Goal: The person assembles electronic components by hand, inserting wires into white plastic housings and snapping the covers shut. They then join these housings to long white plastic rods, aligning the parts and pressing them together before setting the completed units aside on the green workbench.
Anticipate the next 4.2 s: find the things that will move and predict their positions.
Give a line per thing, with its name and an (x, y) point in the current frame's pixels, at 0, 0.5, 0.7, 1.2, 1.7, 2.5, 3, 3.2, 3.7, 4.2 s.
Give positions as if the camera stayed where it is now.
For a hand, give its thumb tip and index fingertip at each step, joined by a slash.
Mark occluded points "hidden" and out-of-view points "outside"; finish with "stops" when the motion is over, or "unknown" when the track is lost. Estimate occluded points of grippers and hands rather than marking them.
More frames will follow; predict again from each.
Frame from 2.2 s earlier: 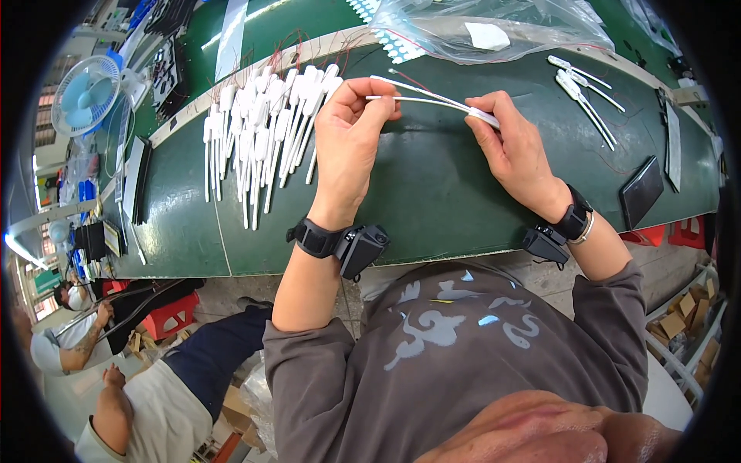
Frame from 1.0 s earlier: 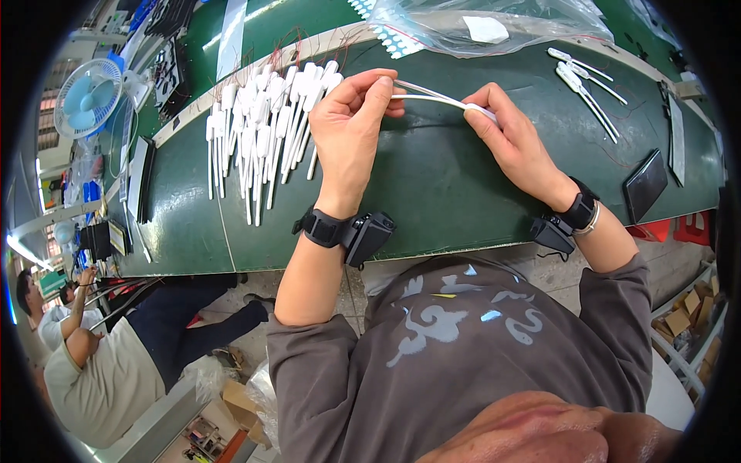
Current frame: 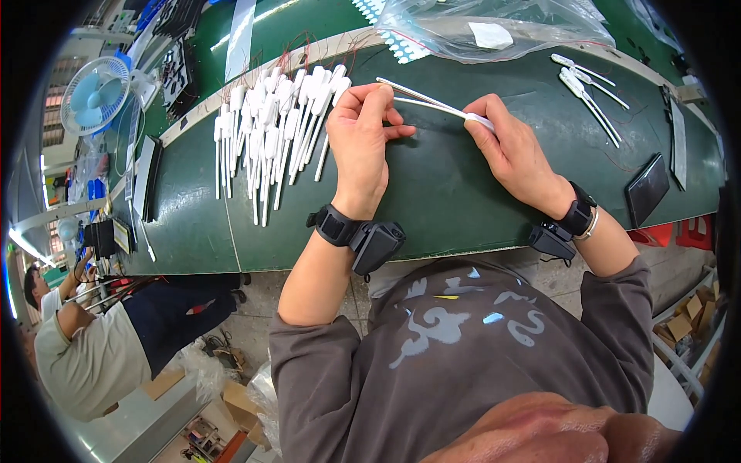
white two-part plastic housing with long stem: (440, 105) (440, 108) (441, 104) (439, 107) (437, 108) (437, 116) (443, 115) (456, 125) (456, 119) (459, 119)
left hand: (386, 87)/(387, 91) (387, 85)/(387, 90) (389, 86)/(386, 92) (385, 87)/(384, 92) (385, 88)/(384, 92) (389, 91)/(387, 95) (393, 95)/(404, 89) (410, 102)/(420, 98) (411, 98)/(426, 96) (409, 104)/(420, 92)
right hand: (472, 125)/(473, 117) (470, 130)/(455, 109) (473, 126)/(454, 103) (475, 128)/(454, 105) (474, 130)/(453, 105) (472, 140)/(451, 116) (477, 130)/(463, 116) (470, 134)/(463, 128) (470, 132)/(470, 133) (469, 129)/(469, 124)

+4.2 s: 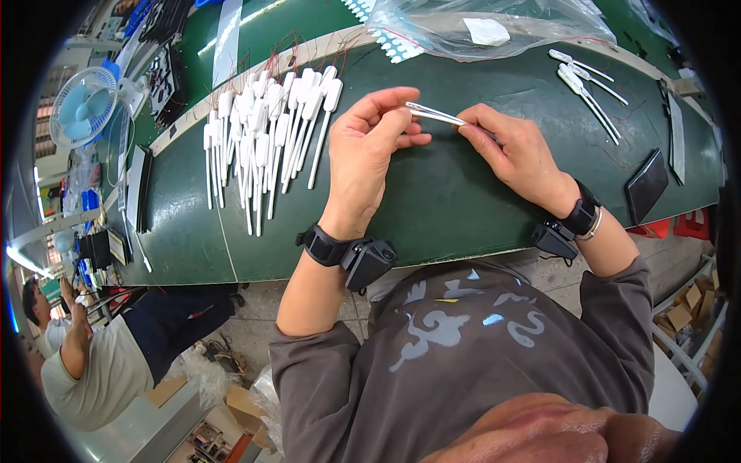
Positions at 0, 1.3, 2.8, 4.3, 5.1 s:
white two-part plastic housing with long stem: (455, 120) (457, 120) (460, 120) (477, 154) (458, 124)
left hand: (403, 107)/(414, 94) (419, 106)/(424, 95) (418, 105)/(425, 96) (452, 167)/(446, 153) (398, 91)/(403, 103)
right hand: (466, 131)/(465, 125) (471, 121)/(458, 144) (472, 118)/(461, 143) (477, 164)/(472, 150) (476, 131)/(456, 142)

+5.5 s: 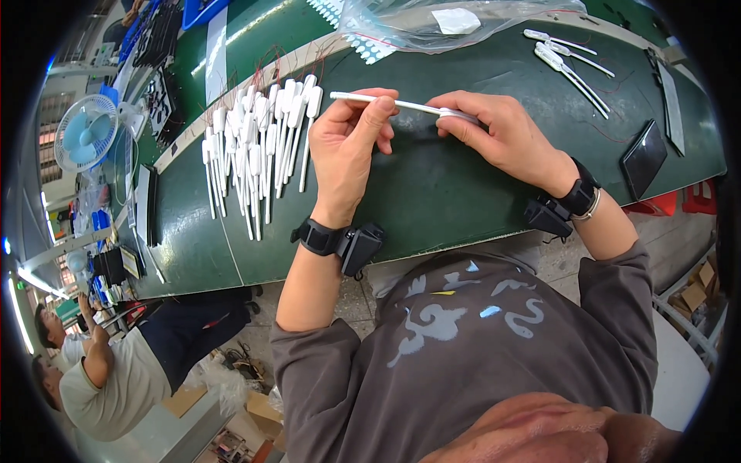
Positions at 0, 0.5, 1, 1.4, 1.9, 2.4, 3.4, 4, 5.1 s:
white two-part plastic housing with long stem: (408, 104) (401, 146) (389, 116) (386, 132) (411, 94) (401, 80) (385, 90) (383, 94) hidden
left hand: (389, 105)/(392, 95) (426, 146)/(421, 133) (417, 126)/(411, 111) (434, 136)/(423, 121) (450, 138)/(447, 131) (436, 116)/(432, 115) (406, 111)/(423, 107) (417, 116)/(421, 121) (68, 249)/(131, 204)
right hand: (444, 124)/(431, 111) (445, 148)/(437, 129) (448, 132)/(436, 107) (451, 137)/(437, 117) (475, 118)/(470, 141) (452, 110)/(449, 123) (440, 129)/(432, 145) (439, 138)/(450, 159) (488, 58)/(465, 66)

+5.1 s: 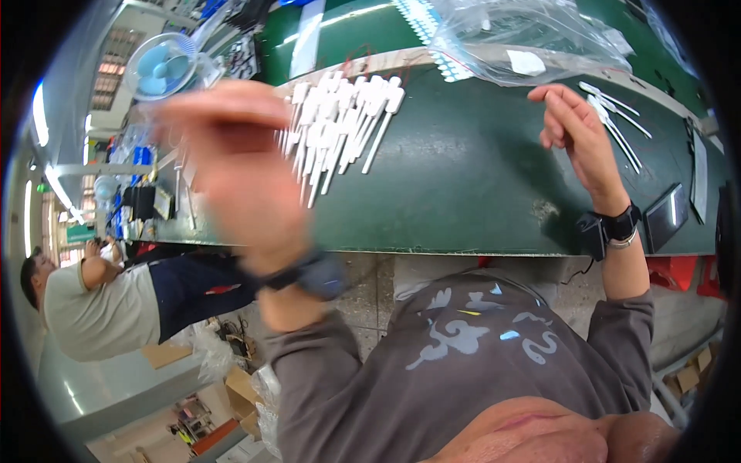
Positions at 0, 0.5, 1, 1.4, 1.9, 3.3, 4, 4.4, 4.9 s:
white stemmed housing half with red wire: (619, 135) (619, 135) (619, 135) (619, 135) (619, 135) (500, 98) (503, 105) (492, 74) (503, 119)
white stemmed plastic cover: (610, 98) (610, 98) (610, 98) (603, 93) (606, 99) (536, 134) (531, 127) stops
right hand: (544, 97)/(524, 100) (623, 100)/(602, 93) (630, 102)/(624, 98) (609, 95)/(606, 87) (610, 102)/(612, 99) (563, 163)/(559, 149) (613, 132)/(607, 115) (604, 119)/(603, 103) (526, 121)/(498, 117)

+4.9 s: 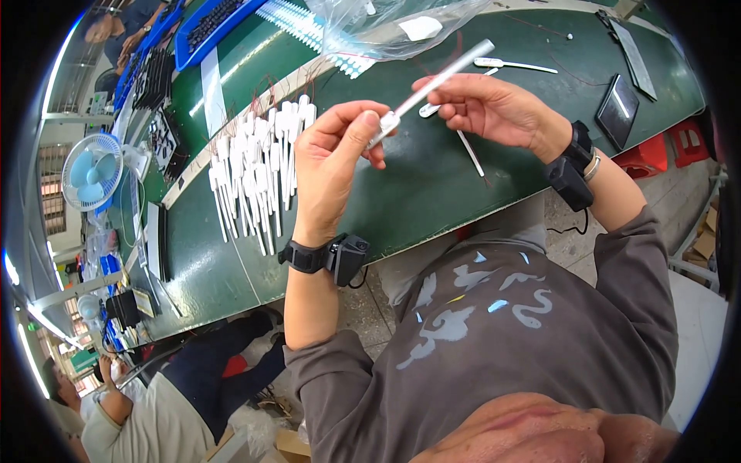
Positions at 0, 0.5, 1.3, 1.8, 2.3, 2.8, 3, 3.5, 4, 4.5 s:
white stemmed housing half with red wire: (425, 90) (441, 162) (449, 175) (448, 176) (450, 175) (453, 173) (451, 173) (447, 170) stops
left hand: (364, 112)/(378, 108) (397, 170)/(396, 164) (398, 199)/(408, 182) (403, 193)/(409, 182) (399, 198)/(407, 182) unknown
right hand: (444, 80)/(418, 89) (454, 121)/(447, 121) (466, 133)/(450, 121) (463, 168)/(455, 161) (470, 176)/(475, 163) (467, 168)/(471, 157) (484, 155)/(487, 146) (504, 151)/(503, 143) (511, 164)/(511, 157) (377, 111)/(376, 97)

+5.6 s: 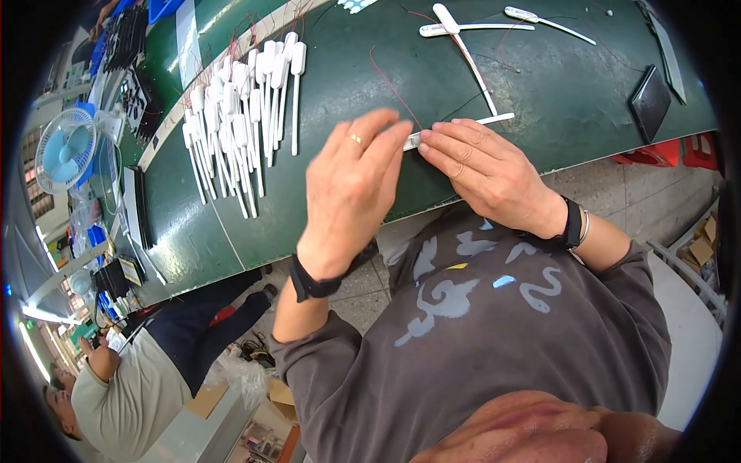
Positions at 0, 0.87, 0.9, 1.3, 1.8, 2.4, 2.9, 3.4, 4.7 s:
white stemmed housing half with red wire: (456, 128) (447, 131) (447, 132) (446, 134) (447, 138) (447, 139) (448, 140) (450, 151) (454, 67)
left hand: (395, 144)/(401, 128) (375, 167)/(387, 141) (375, 167)/(386, 140) (370, 171)/(388, 143) (377, 172)/(386, 152) (377, 178)/(391, 149) (393, 177)/(390, 156) (390, 156)/(391, 152) (384, 47)/(380, 43)
right hand: (458, 163)/(429, 146) (457, 164)/(428, 145) (456, 164)/(428, 145) (445, 159)/(418, 140) (443, 158)/(419, 142) (445, 162)/(415, 144) (445, 164)/(416, 146) (439, 160)/(418, 150) (423, 46)/(400, 51)

